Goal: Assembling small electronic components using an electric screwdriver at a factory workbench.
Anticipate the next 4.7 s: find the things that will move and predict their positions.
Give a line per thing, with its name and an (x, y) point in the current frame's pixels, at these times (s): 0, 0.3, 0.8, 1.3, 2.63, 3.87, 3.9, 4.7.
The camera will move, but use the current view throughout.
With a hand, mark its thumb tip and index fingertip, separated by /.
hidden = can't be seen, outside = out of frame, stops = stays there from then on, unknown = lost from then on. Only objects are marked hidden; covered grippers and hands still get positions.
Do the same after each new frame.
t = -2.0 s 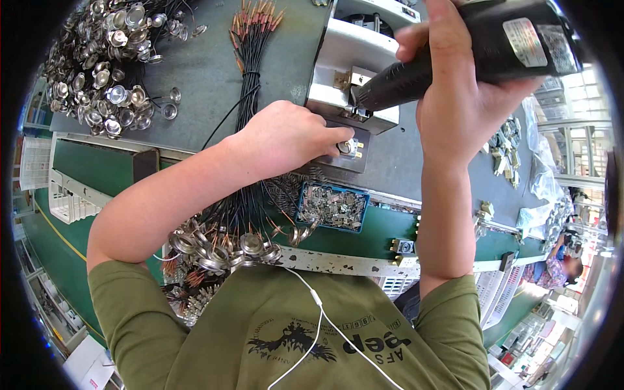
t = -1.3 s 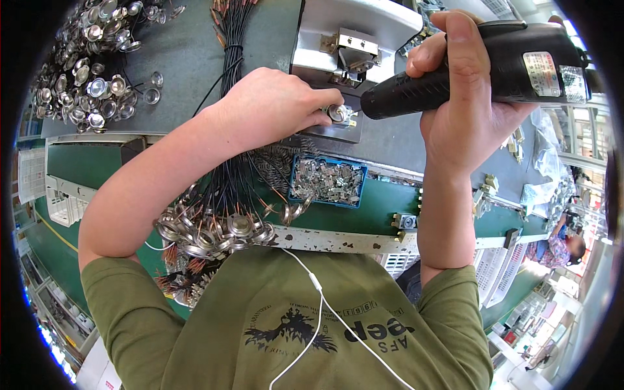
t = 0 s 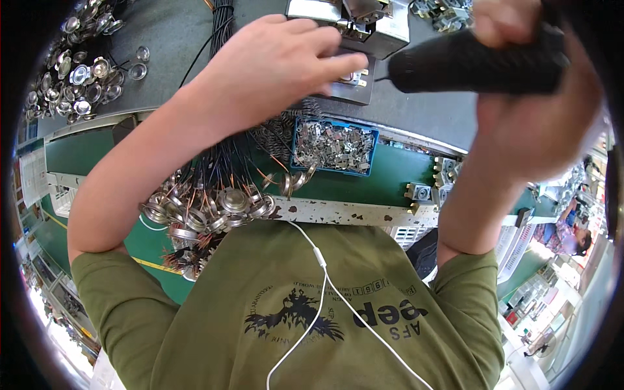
black electric screwdriver: (478, 63) (515, 54) (531, 9) hidden outside outside outside (476, 1)
left hand: (326, 83)/(343, 67) (315, 145)/(314, 146) (327, 154)/(346, 152) (319, 140)/(340, 137) (317, 82)/(317, 75) (312, 87)/(315, 81) (313, 87)/(315, 81) (336, 89)/(323, 77)

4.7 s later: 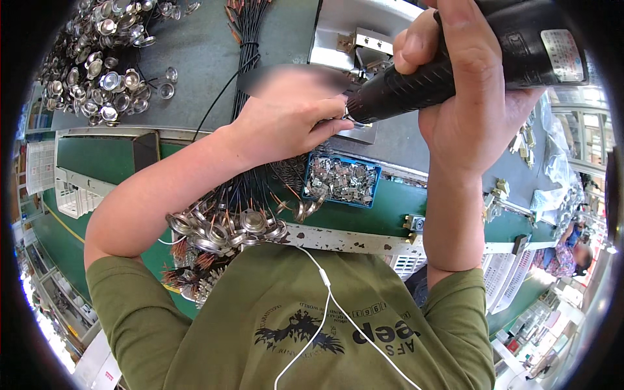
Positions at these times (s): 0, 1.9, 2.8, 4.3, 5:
black electric screwdriver: (458, 63) (384, 11) (419, 10) (453, 53) (453, 53)
thermostat assembly with metal capsule and black lead: (357, 120) (357, 120) hidden (125, 57) (143, 78)
bunch of grey and cream switch housings: hidden hidden (526, 216) (457, 220) (442, 212)
left hand: (346, 129)/(336, 117) (330, 123)/(330, 115) (339, 118)/(339, 101) (118, 63)/(110, 52) (132, 79)/(132, 64)
right hand: outside outside outside (432, 218)/(463, 204) (492, 209)/(504, 204)

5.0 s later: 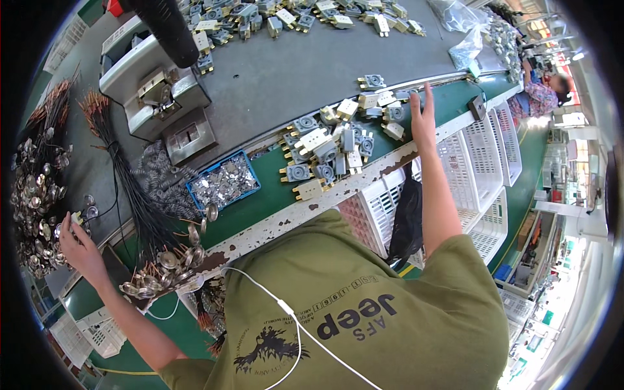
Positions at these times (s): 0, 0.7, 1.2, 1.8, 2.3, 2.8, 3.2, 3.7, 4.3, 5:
thermostat assembly with metal capsule and black lead: (76, 220) (74, 225) (58, 200) (63, 217) stops
grey switch housing with brass terminals: (371, 82) (371, 82) (362, 79) (198, 108) (183, 117) (154, 127) (159, 144) (137, 155) hidden hidden
bunch of grey and cream switch housings: (336, 139) (314, 148) (269, 158) stops
small tangle of coil springs: hidden hidden hidden hidden (151, 161) (137, 160) (139, 163) (146, 164) (149, 159) (146, 163)
left hand: (70, 227)/(64, 217) (70, 227)/(64, 217) (59, 205)/(52, 191) (107, 206)/(103, 204) (142, 175)/(134, 169) (131, 171)/(130, 157) (135, 173)/(133, 161) (141, 174)/(139, 163) stops
right hand: (407, 96)/(419, 83) (353, 120)/(366, 101) (381, 81)/(377, 63) (268, 96)/(238, 70) (259, 110)/(227, 69) (229, 118)/(194, 106) (207, 139)/(191, 123) (195, 145)/(179, 131) (165, 164)/(167, 153) (156, 167)/(153, 155)

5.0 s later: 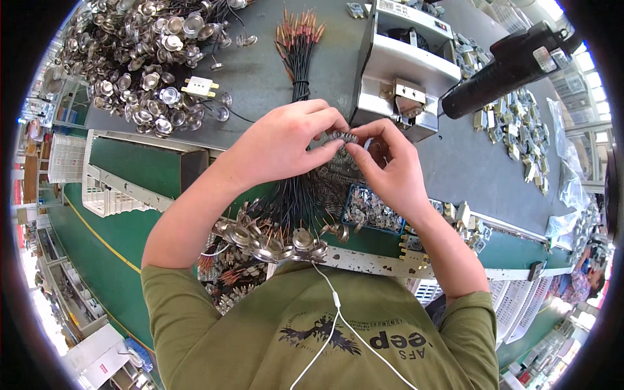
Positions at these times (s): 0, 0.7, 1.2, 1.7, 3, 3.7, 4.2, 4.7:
small tangle of coil springs: (343, 138) (355, 141) (344, 130) (343, 131) (339, 129) (352, 128) (344, 131) (347, 136)
right hand: (350, 150)/(355, 139) (363, 128)/(365, 161) (353, 142)/(350, 121) (356, 126)/(351, 140) (349, 133)/(352, 133) (363, 120)/(349, 126) (350, 138)/(352, 130) (347, 143)/(351, 124)

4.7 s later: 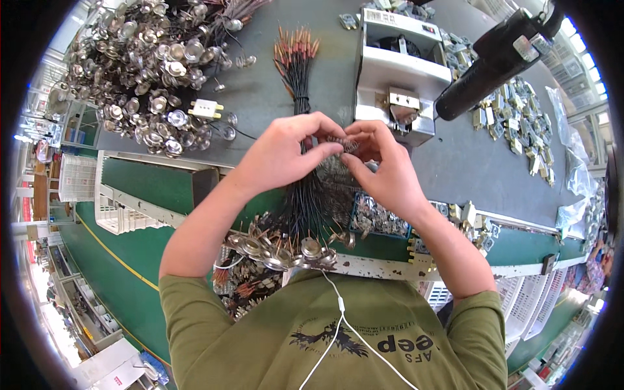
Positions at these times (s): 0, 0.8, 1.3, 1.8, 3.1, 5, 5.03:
small tangle of coil springs: (346, 145) (339, 124) (344, 126) hidden hidden hidden hidden
round metal sensor capsule with black lead: hidden hidden hidden (345, 239) (358, 231) (420, 193) (420, 191)
left hand: (334, 150)/(336, 136) (327, 127)/(332, 115) (327, 129)/(333, 114) (298, 206)/(308, 201) (259, 31)/(257, 34) (335, 157)/(336, 145) (342, 155)/(344, 144)
right hand: (346, 153)/(349, 133) (349, 133)/(347, 122) (350, 131)/(350, 135) (322, 193)/(328, 182) (362, 216)/(344, 191) (406, 183)/(394, 166) (406, 183)/(394, 165)

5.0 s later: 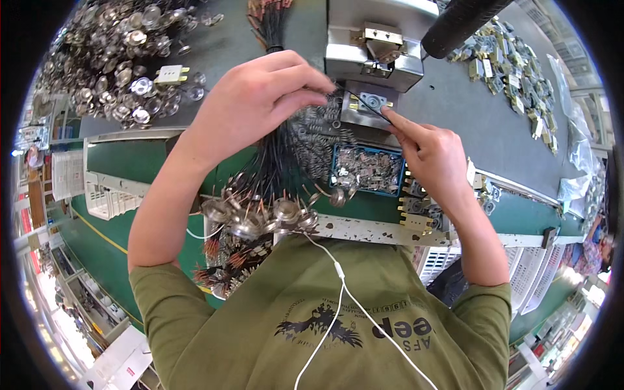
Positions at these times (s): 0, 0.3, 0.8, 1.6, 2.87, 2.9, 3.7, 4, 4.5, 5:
round metal sensor capsule with black lead: (411, 144) (405, 144) (402, 160) (409, 162) (402, 112) (402, 109) (390, 118) (376, 124) (375, 126) (364, 141)
left hand: (315, 102)/(316, 90) (361, 106)/(357, 91) (362, 107)/(364, 100) (144, 201)/(138, 185) (351, 106)/(349, 98) (351, 107)/(349, 98) (346, 120)/(344, 111) (360, 134)/(340, 120) (359, 138)/(340, 119) (342, 144)/(367, 124)
right hand: (395, 135)/(380, 114) (387, 147)/(393, 122) (390, 169)/(393, 143) (397, 170)/(395, 145) (406, 112)/(386, 94) (405, 111)/(385, 93) (389, 127)/(381, 97) (382, 132)/(370, 107) (380, 137)/(366, 110) (392, 137)/(394, 94)

